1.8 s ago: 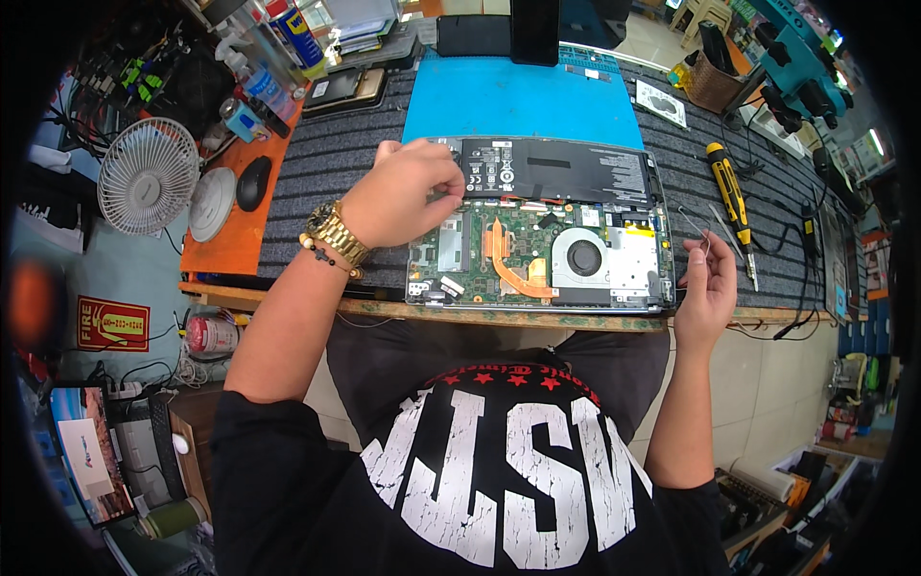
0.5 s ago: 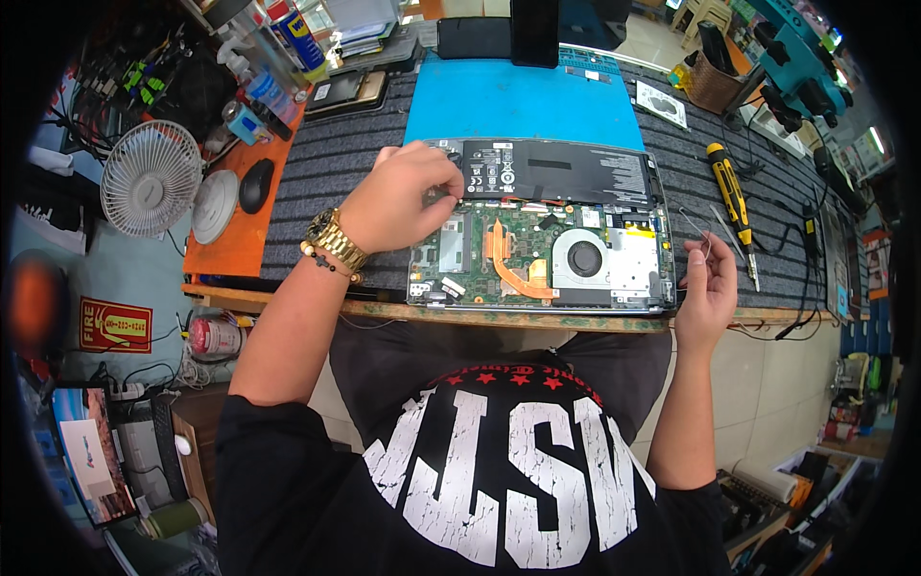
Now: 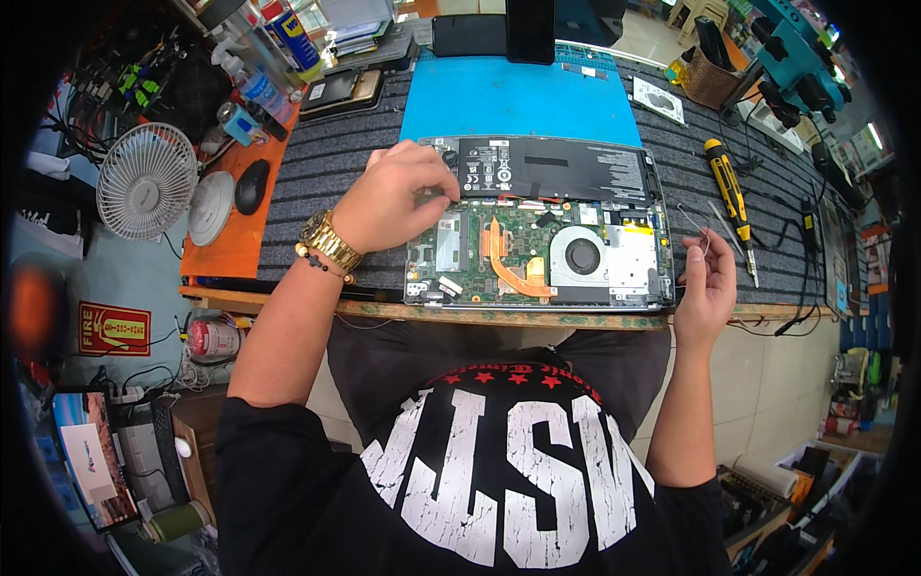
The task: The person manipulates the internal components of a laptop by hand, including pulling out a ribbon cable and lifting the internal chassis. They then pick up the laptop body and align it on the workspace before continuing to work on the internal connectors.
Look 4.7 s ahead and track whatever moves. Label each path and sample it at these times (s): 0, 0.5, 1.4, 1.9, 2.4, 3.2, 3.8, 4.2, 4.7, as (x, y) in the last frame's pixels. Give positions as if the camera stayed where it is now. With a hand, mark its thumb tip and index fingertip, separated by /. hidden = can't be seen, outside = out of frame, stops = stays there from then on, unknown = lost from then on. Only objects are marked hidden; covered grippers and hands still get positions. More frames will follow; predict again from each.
metal tweezers: (748, 261) (748, 261) (748, 261) hidden hidden hidden (765, 244) (621, 175) (480, 184)
left hand: (440, 206)/(450, 199) (439, 203)/(449, 198) (406, 155)/(410, 149) (404, 154)/(408, 149) (419, 154)/(422, 147) (416, 158)/(418, 154) (417, 159)/(421, 153) (411, 160)/(415, 154) (426, 175)/(429, 153)
right hand: (698, 250)/(704, 231) (714, 247)/(714, 229) (771, 230)/(776, 230) (734, 223)/(746, 228) (753, 252)/(760, 245) (768, 249)/(772, 240) (769, 261)/(772, 269) (657, 195)/(657, 196) (505, 189)/(508, 187)

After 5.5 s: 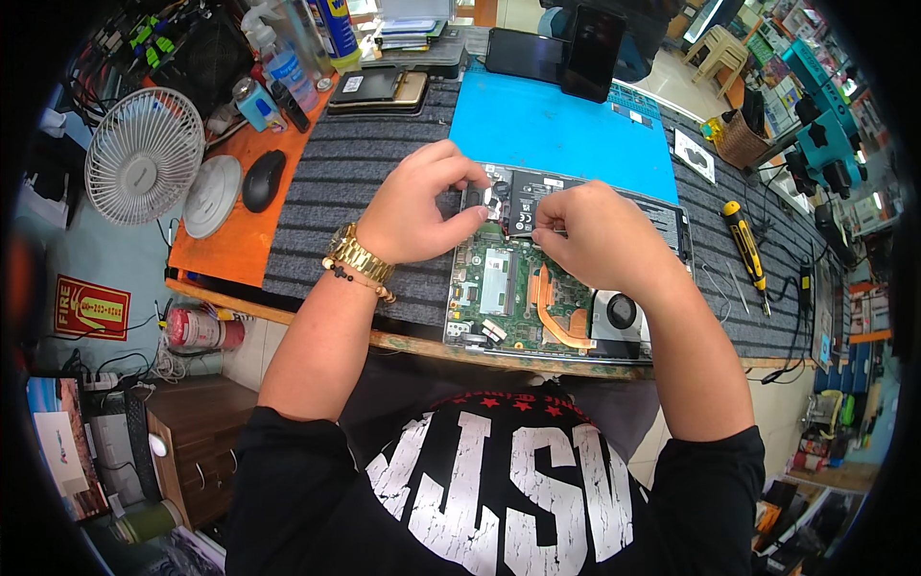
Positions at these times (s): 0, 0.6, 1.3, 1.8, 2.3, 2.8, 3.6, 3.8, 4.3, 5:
metal tweezers: (524, 235) (520, 234) (521, 237) (522, 237) (527, 236) (497, 219) (506, 217) (506, 215) (498, 214) (755, 283)
left hand: (480, 213)/(484, 188) (478, 225)/(489, 214) (485, 244)/(498, 238) (481, 243)/(497, 237) (477, 234)/(498, 231) (471, 207)/(482, 204) (464, 195)/(477, 200) (464, 195)/(475, 200) (466, 199)/(477, 199) (428, 185)/(418, 187)
right hand: (551, 231)/(555, 240) (552, 233)/(550, 234) (549, 234)/(557, 237) (549, 234)/(555, 239) (553, 237)/(562, 235) (521, 237)/(523, 235) (522, 233)/(525, 232) (520, 229)/(525, 231) (523, 248)/(527, 236) (739, 266)/(731, 269)

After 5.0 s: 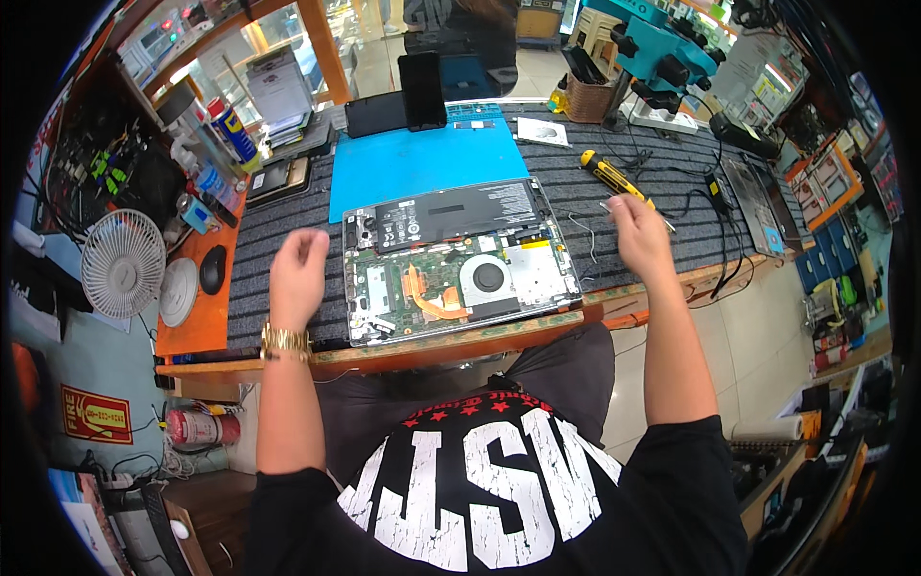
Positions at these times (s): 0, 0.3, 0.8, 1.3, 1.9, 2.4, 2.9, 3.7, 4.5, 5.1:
open silver laptop: (456, 259) (460, 259) (451, 245) (455, 234) (432, 237) (448, 230) (430, 227) (411, 235) (420, 235) (434, 240)
metal tweezers: (648, 213) (663, 224) stops
black charger cable: (705, 304) (705, 304) (705, 304) (705, 304) (705, 304) (705, 304) (705, 304) (732, 306) (634, 418) (735, 392)
left hand: (324, 237)/(322, 242) (364, 264)/(350, 265) (344, 224)/(348, 246) (315, 226)/(338, 231) (306, 240)/(312, 225) (301, 246)/(303, 229) (284, 232)/(285, 211) (267, 246)/(265, 226) (271, 251)/(270, 227) (287, 247)/(284, 224)
right hand: (614, 204)/(614, 212) (556, 220)/(568, 242) (530, 218)/(559, 240) (575, 208)/(560, 233) (604, 269)/(601, 243) (565, 316)/(593, 287) (530, 319)/(567, 298) (738, 302)/(746, 307) (612, 447)/(612, 446) (753, 360)/(733, 393)

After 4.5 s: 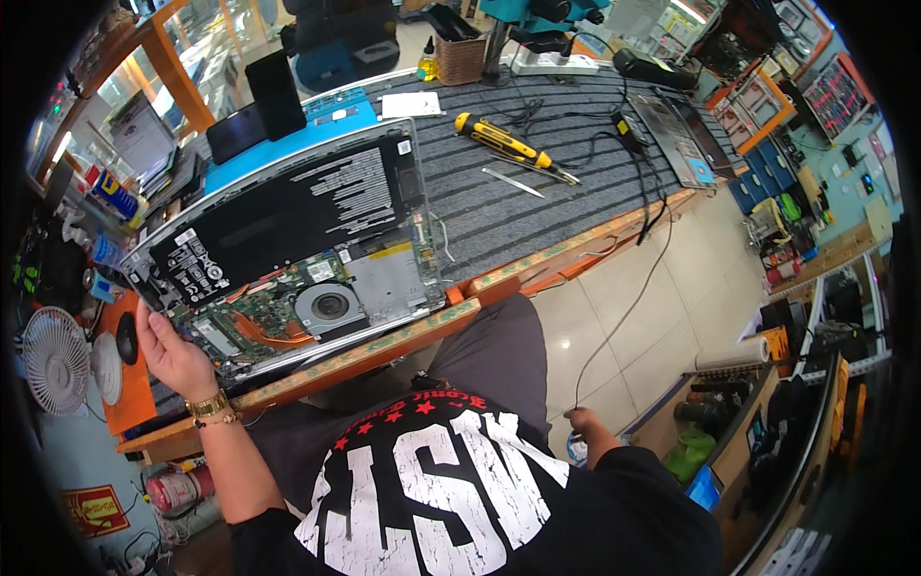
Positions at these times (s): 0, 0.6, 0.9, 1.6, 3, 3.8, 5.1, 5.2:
open silver laptop: (295, 252) (300, 259) (293, 264) (295, 257) (292, 263) (239, 293) (262, 284) (268, 286)
black charger cable: (583, 377) (674, 361) (731, 288) (746, 20) (470, 447) (135, 253) (204, 396) (206, 396)
left hand: (154, 317)/(149, 292) (165, 310)/(158, 285) (162, 310)/(153, 287) (164, 307)/(158, 281) (174, 309)/(166, 285) (147, 299)/(124, 282) (221, 390)/(229, 381) (224, 388)/(225, 375)
right hand: (568, 411)/(568, 410) (693, 322)/(675, 361) (795, 210)/(773, 238) (828, 93)/(824, 94) (469, 461)/(464, 434) (162, 251)/(195, 234) (285, 212)/(301, 170) (295, 212)/(306, 170)

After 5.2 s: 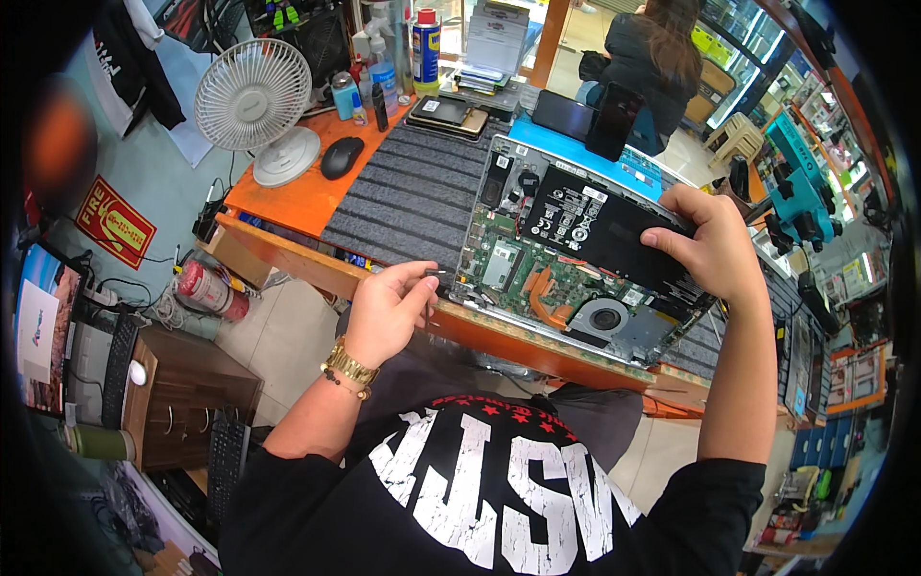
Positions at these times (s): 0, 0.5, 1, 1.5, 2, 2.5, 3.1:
open silver laptop: (578, 256) (579, 256) (581, 257) (582, 258) (587, 260) (595, 266) (587, 269)
black charger cable: (433, 275) (442, 274) (447, 275) (451, 286) (454, 286) (474, 312) (474, 312)
left hand: (434, 281)/(437, 271) (443, 280)/(444, 268) (446, 282)/(447, 267) (452, 282)/(440, 276) (448, 283)/(439, 276) (446, 188)/(462, 181) (448, 188)/(463, 182)
right hand: (651, 238)/(674, 222) (653, 242)/(673, 225) (653, 245)/(675, 225) (654, 247)/(679, 228) (654, 248)/(676, 227) (666, 251)/(679, 228) (657, 367)/(661, 357)

